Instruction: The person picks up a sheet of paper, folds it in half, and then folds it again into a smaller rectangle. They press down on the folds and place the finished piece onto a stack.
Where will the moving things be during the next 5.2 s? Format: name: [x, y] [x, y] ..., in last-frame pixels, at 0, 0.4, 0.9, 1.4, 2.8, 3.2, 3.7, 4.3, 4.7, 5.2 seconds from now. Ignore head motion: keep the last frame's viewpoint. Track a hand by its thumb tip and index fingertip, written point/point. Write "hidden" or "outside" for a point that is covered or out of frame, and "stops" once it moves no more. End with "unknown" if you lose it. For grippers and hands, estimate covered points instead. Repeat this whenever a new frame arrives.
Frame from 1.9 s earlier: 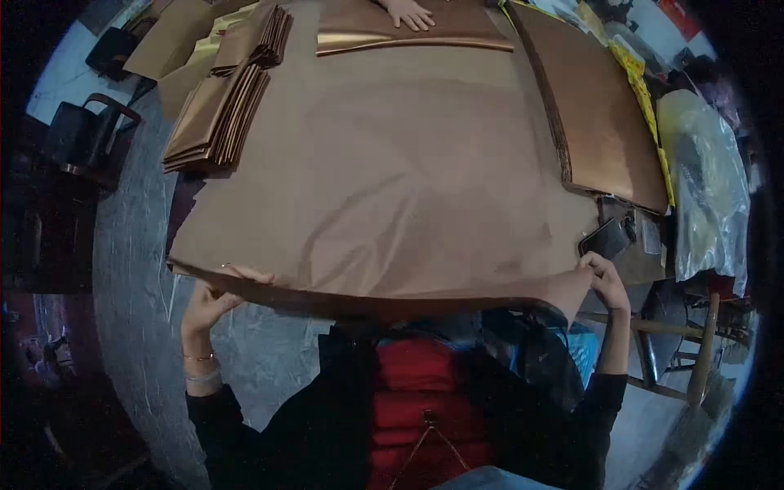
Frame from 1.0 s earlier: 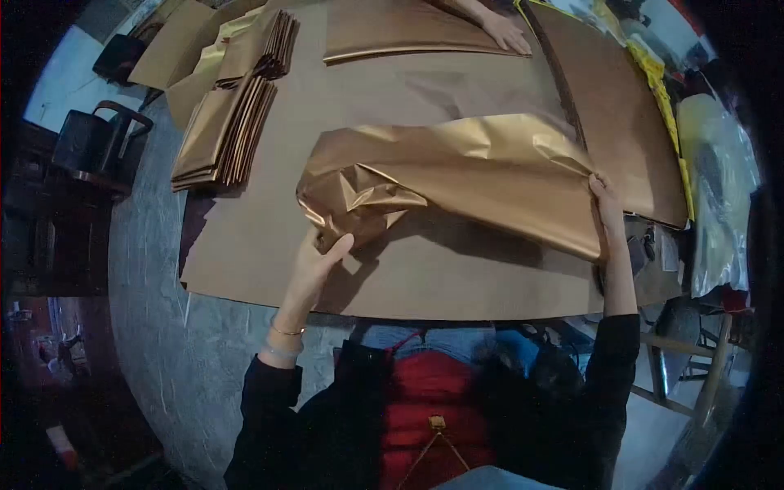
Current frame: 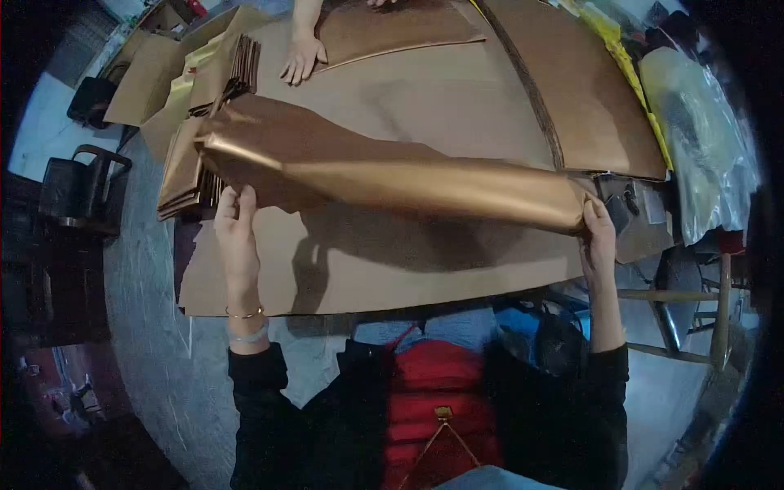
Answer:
gold paper sheet: [398, 181] [413, 224] [415, 205] [412, 198] [407, 183] [394, 186] [392, 189] [403, 187] stops
left hand: [243, 191]/[252, 192] [272, 277]/[274, 284] [283, 278]/[286, 285] [282, 280]/[281, 293] [286, 259]/[281, 268] [288, 263]/[277, 273] [289, 264]/[277, 271] [311, 256]/[314, 237] [350, 259]/[331, 220] [359, 269]/[327, 222]
right hand: [588, 202]/[576, 193] [564, 229]/[573, 212] [549, 208]/[560, 189] [564, 225]/[561, 242] [544, 211]/[544, 211] stops

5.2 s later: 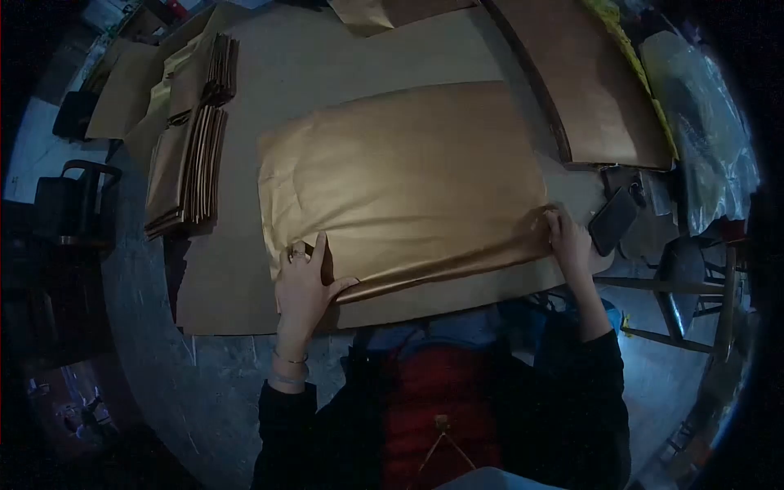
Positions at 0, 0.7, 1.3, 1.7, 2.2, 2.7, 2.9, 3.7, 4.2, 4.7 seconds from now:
gold paper sheet: [404, 190] [395, 185] [410, 194] [409, 189] [388, 196] [384, 200] [373, 208] [373, 203] [429, 202] [428, 197]
left hand: [355, 282]/[318, 234] [354, 284]/[320, 235] [352, 291]/[316, 234] [357, 290]/[318, 233] [356, 291]/[317, 234] [308, 299]/[251, 269] [360, 297]/[325, 266] [311, 318]/[267, 310] [397, 299]/[391, 281] [397, 299]/[391, 281]
right hand: [549, 213]/[554, 209] [347, 238]/[340, 210] [446, 233]/[448, 201] [537, 204]/[545, 180] [452, 228]/[454, 199] unknown

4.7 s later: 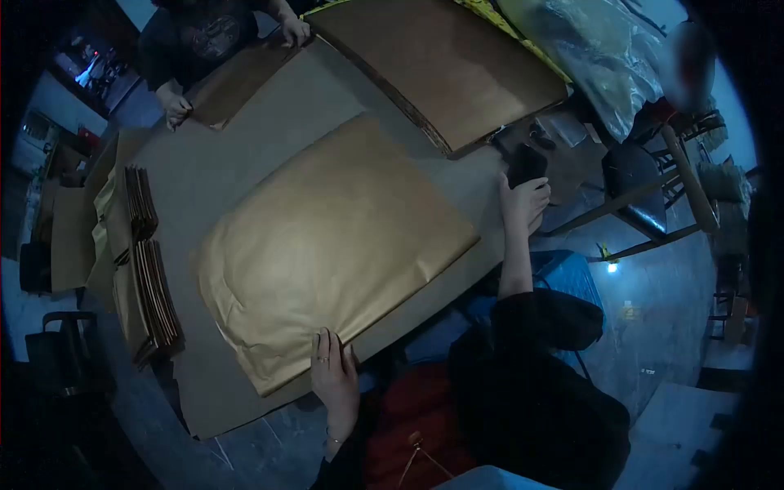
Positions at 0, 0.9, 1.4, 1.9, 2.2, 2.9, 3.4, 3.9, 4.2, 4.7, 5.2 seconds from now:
gold paper sheet: [333, 251] [335, 255] [338, 255] [331, 251] [313, 257] [242, 295] [260, 293] [257, 300] [257, 302] [263, 300] [256, 307]
left hand: [346, 348]/[332, 335] [348, 348]/[332, 333] [352, 349]/[334, 333] [367, 350]/[341, 331] [381, 353]/[348, 325] [388, 349]/[356, 326] [382, 351]/[375, 329] [383, 348]/[372, 328] [380, 351]/[366, 328] [405, 332]/[393, 313] [389, 349]/[378, 328]
right hand: [502, 176]/[548, 178] [476, 221]/[490, 213] [470, 218]/[480, 219] [492, 216]/[460, 214] [460, 233]/[452, 223] [237, 358]/[213, 336] [270, 381]/[242, 368] [270, 388]/[243, 373] [274, 396]/[246, 372] stops

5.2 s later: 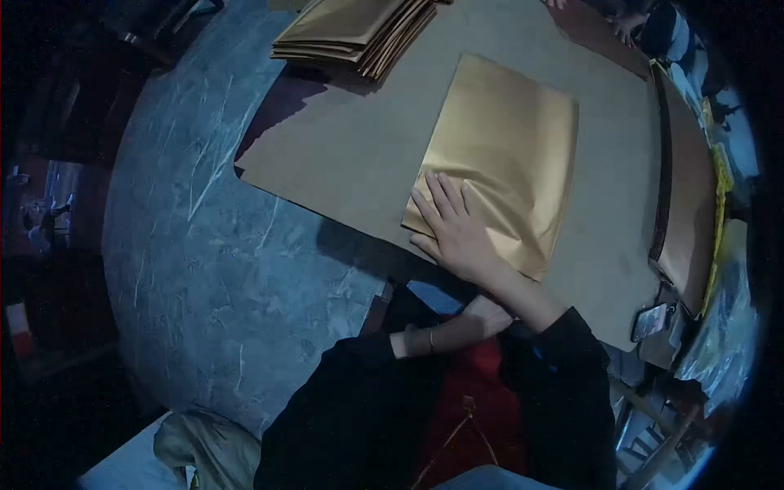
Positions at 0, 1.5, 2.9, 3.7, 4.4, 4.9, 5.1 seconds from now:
gold paper sheet: [496, 165] [512, 167] [505, 164] [517, 172] [512, 173] stops
left hand: [520, 311]/[530, 289] [448, 233]/[451, 224] [497, 253]/[478, 186] [499, 250]/[479, 187] [493, 245]/[479, 187] [476, 225]/[438, 177] [420, 210]/[366, 176]
right hand: [414, 238]/[417, 190] [495, 221]/[506, 185] [565, 118]/[575, 103] [532, 257]/[557, 225] [485, 299]/[502, 256] [511, 312]/[528, 273] [510, 312]/[527, 273]

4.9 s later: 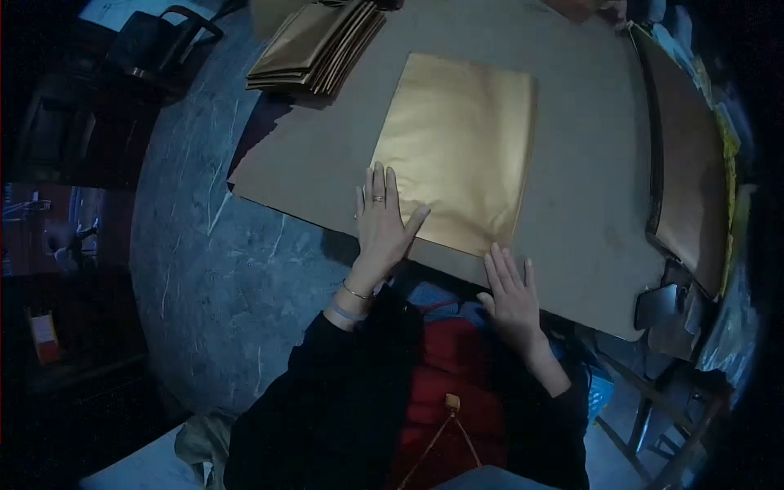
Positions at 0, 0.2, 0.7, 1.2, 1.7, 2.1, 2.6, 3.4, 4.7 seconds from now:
gold paper sheet: [456, 149] [451, 152] [457, 152] [475, 150] [478, 205] [468, 208] [466, 205] [474, 151] [480, 154]
left hand: [427, 210]/[385, 170] [373, 202]/[322, 177] [420, 252]/[432, 234] [432, 231]/[452, 214] [446, 296]/[465, 282] [470, 225]/[495, 187] [443, 211]/[462, 183] [397, 165]/[387, 153] [403, 170]/[405, 153]
right hand: [478, 297]/[488, 255] [477, 297]/[489, 254] [477, 294]/[488, 256] [496, 282]/[514, 246] [534, 263]/[526, 224] [527, 264]/[520, 230] [534, 246]/[523, 233] [545, 193]/[553, 171] [535, 160]/[549, 138]

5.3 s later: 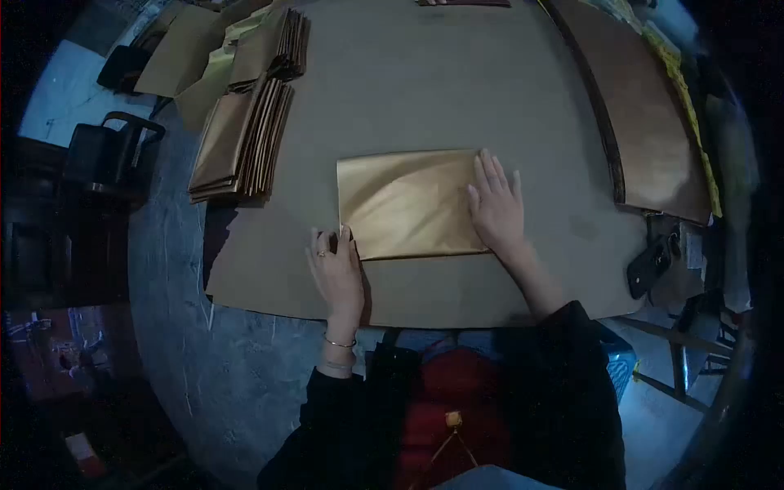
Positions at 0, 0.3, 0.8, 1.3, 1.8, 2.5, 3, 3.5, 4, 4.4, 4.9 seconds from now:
left hand: [352, 243]/[346, 230] [425, 215]/[411, 185] [478, 182]/[465, 155] [416, 178]/[397, 153] [371, 175]/[347, 152] [354, 157]/[349, 157] [352, 155]/[348, 155] [357, 156]/[347, 153] [348, 153]/[341, 149] [431, 201]/[415, 173] [427, 202]/[410, 175]

